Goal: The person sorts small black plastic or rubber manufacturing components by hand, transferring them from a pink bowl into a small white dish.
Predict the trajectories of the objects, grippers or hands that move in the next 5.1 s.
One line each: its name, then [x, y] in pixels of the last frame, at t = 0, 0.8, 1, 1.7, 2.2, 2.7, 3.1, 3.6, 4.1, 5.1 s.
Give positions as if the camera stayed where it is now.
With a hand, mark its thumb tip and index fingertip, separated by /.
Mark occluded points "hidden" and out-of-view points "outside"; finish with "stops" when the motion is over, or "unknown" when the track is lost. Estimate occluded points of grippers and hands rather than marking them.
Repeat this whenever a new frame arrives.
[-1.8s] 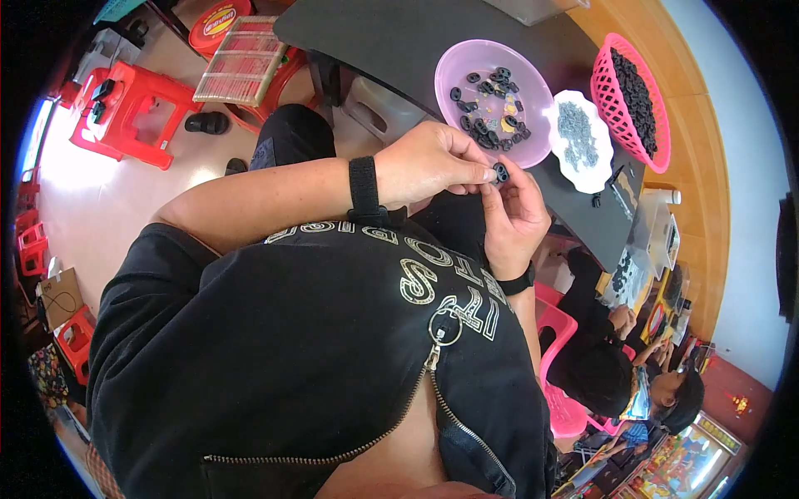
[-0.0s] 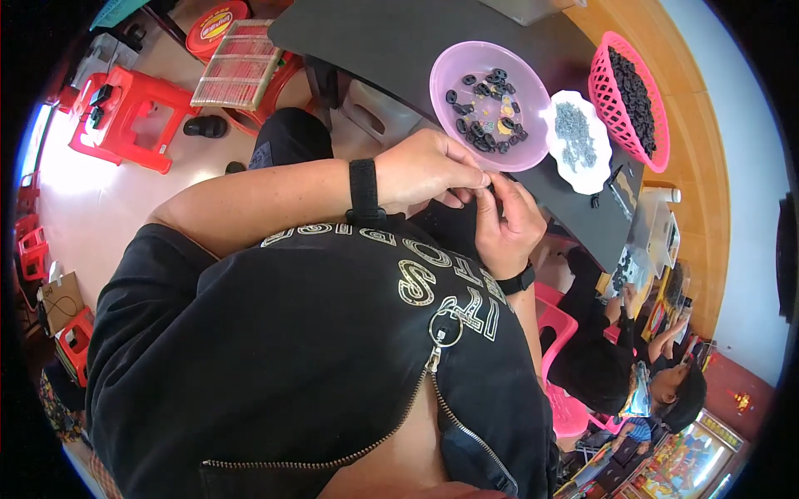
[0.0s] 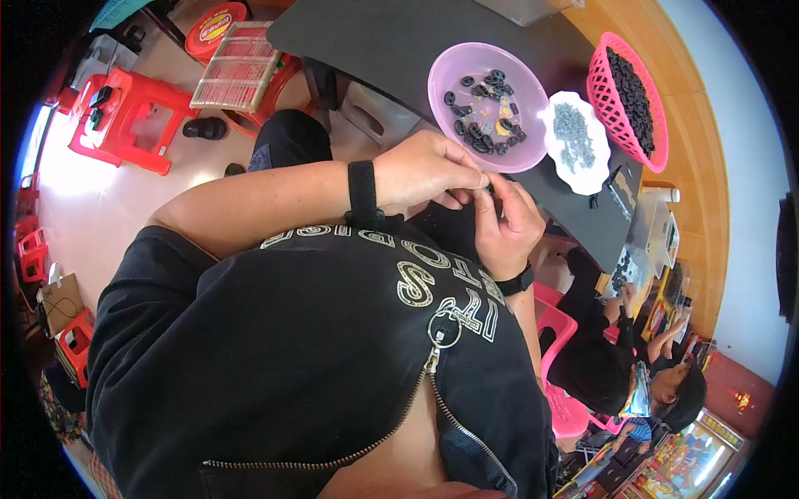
small black oval plastic part: [488, 185] [502, 122] hidden hidden hidden hidden hidden hidden hidden hidden
small black plastic part: hidden hidden hidden hidden hidden hidden [466, 164] [471, 177] [467, 182] hidden
left hand: [487, 174]/[483, 186] [471, 186]/[475, 195] [472, 189]/[474, 198] [479, 172]/[476, 178] [472, 177]/[473, 179] [471, 190]/[468, 191] [467, 173]/[467, 172] [468, 186]/[470, 183] [465, 190]/[466, 187] [465, 177]/[469, 182]
right hand: [479, 188]/[488, 172] [509, 138]/[513, 128] [494, 142]/[497, 135] [536, 145]/[537, 143] [526, 127]/[526, 120] [481, 117]/[480, 112] [485, 116]/[487, 117] [496, 115]/[496, 112] [465, 109]/[468, 110] [536, 121]/[532, 115]

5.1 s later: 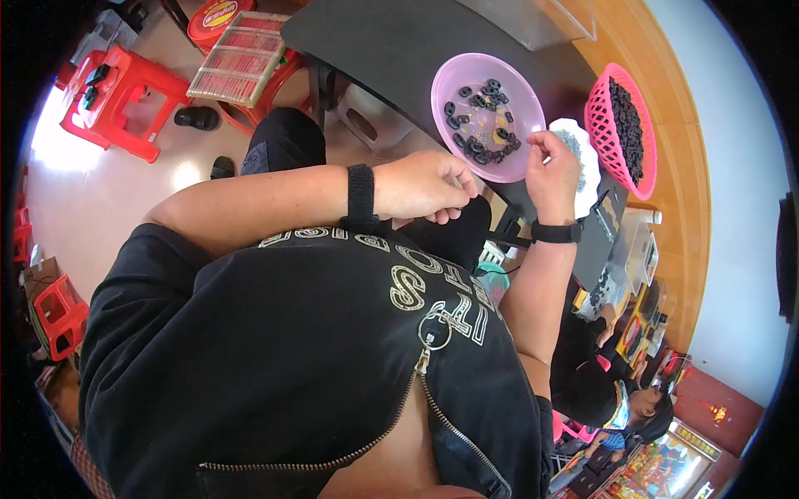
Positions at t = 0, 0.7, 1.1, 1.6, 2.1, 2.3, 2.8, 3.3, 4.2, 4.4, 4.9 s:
small black plastic part: hidden hidden hidden hidden [484, 189] [480, 198] [479, 208] [476, 213] [475, 200] [474, 196] [492, 191]
left hand: [467, 197]/[469, 201] [462, 198]/[467, 202] [456, 195]/[464, 200] [467, 177]/[472, 182] [480, 181]/[476, 189] [479, 189]/[477, 194] [478, 198]/[483, 200] [474, 205]/[478, 207] [477, 188]/[482, 191] [474, 184]/[477, 186] [478, 192]/[480, 195]
right hand: [536, 146]/[533, 140] [513, 149]/[513, 145] [515, 147]/[515, 142] [497, 164]/[498, 155] [496, 199]/[500, 189] [500, 200]/[503, 189] [488, 211]/[488, 205] [486, 215]/[484, 211] [482, 204]/[478, 203] [476, 203]/[478, 197] [496, 201]/[500, 202]

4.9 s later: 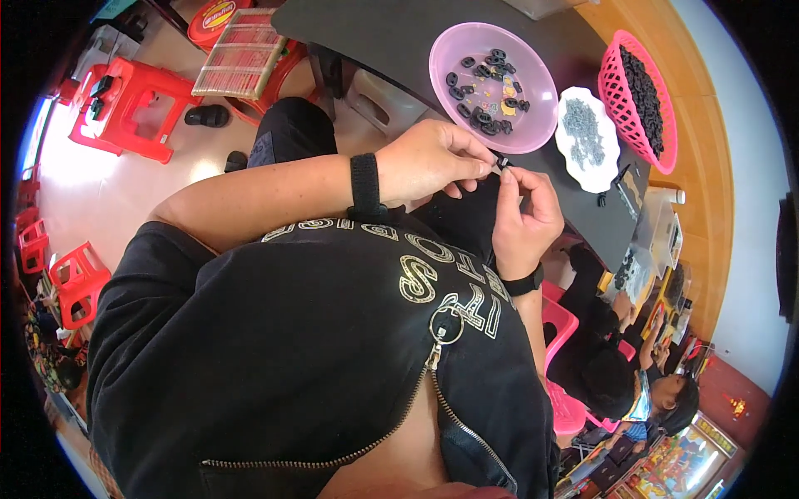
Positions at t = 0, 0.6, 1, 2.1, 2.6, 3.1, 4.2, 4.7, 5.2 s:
small black plastic part: [501, 163] [497, 165] [494, 173] [510, 180] [492, 184] [488, 182] [481, 183] [484, 180] [486, 180]
right hand: [507, 174]/[510, 174] [504, 171]/[508, 166] [502, 171]/[498, 169] [520, 183]/[517, 178] [504, 187]/[500, 183] [500, 186]/[497, 183] [490, 186]/[486, 189] [492, 182]/[499, 169] [483, 188]/[498, 160]

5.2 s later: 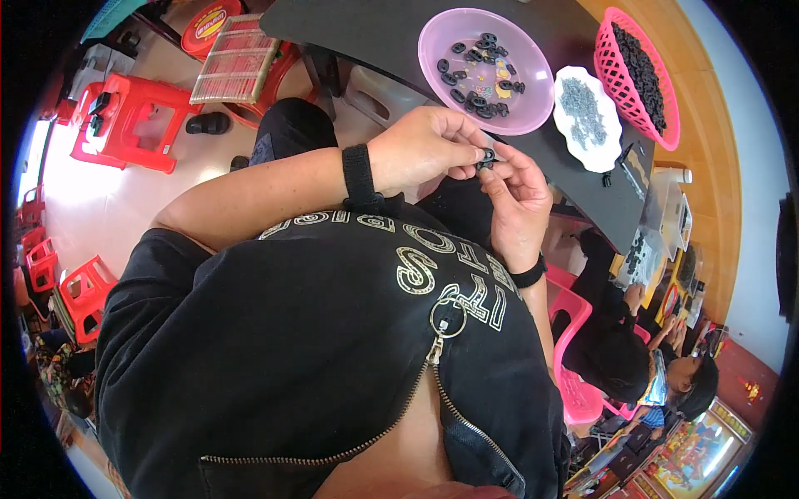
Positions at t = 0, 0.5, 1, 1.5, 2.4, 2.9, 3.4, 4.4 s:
small black plastic ring: [488, 156] [487, 163] [497, 164] [495, 164] [492, 166] [491, 166] [489, 166] [486, 172]
left hand: [482, 152]/[488, 149] [482, 155]/[485, 156] [485, 164]/[484, 171] [483, 167]/[479, 178] [482, 164]/[478, 174] [484, 160]/[487, 163] [483, 160]/[482, 165] [481, 164]/[478, 173]
right hand: [484, 172]/[496, 143] [477, 180]/[490, 151] [486, 177]/[505, 158] [480, 181]/[497, 147] [495, 175]/[496, 155] [495, 174]/[496, 155] [473, 178]/[493, 149] [478, 176]/[488, 161]

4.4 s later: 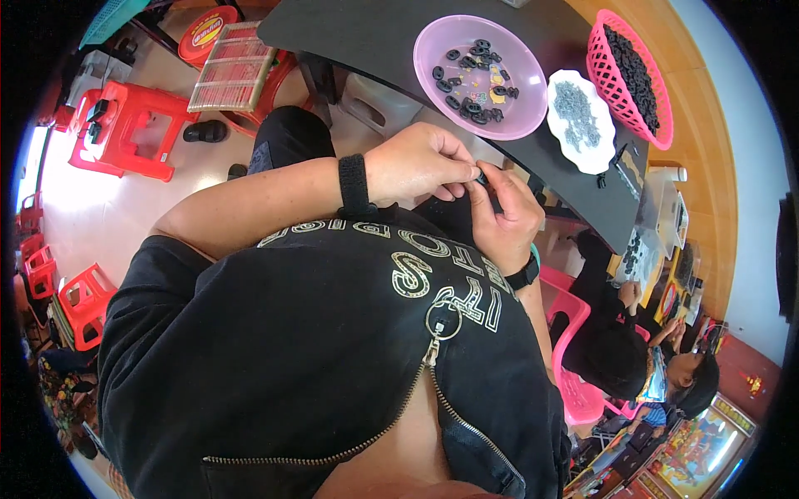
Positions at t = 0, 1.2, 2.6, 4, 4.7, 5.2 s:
small black plastic ring: hidden hidden hidden hidden [472, 157] [460, 135]
left hand: [477, 169]/[474, 178] [463, 159]/[473, 159] [456, 170]/[469, 180] [463, 190]/[472, 187] [469, 161]/[475, 153] [461, 140]/[470, 135]
right hand: [474, 181]/[484, 166] [589, 141]/[589, 130] [500, 99]/[500, 93] [572, 124]/[570, 125] [585, 139]/[587, 134] [535, 160]/[541, 161]

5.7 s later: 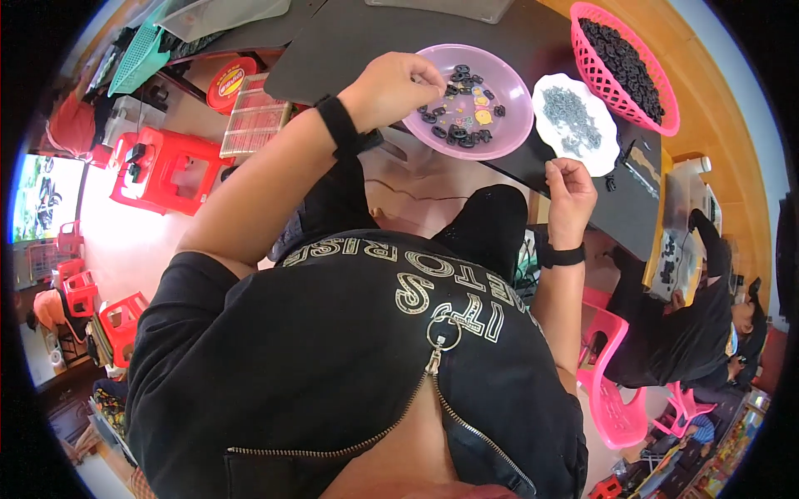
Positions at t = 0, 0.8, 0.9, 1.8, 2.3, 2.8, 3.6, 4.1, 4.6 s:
small black plastic part: hidden hidden hidden [483, 187] [479, 189] [483, 173] [498, 180] [497, 187] [504, 194]
small black plastic ring: hidden hidden hidden hidden hidden hidden [462, 176] [473, 175] [478, 180]
left hand: [438, 93]/[438, 90] [455, 101]/[452, 97] [464, 91]/[468, 92] [477, 181]/[484, 176] [476, 187]/[481, 183] [477, 170]/[482, 167] [469, 177]/[484, 165] [470, 174]/[488, 166] [475, 179]/[487, 171]
right hand: [551, 164]/[554, 163] [545, 169]/[546, 163] [545, 168]/[545, 162] [494, 187]/[492, 187] [487, 187]/[485, 193] [490, 183]/[492, 179] [504, 184]/[503, 181] [503, 192]/[507, 190] [506, 196]/[512, 192]

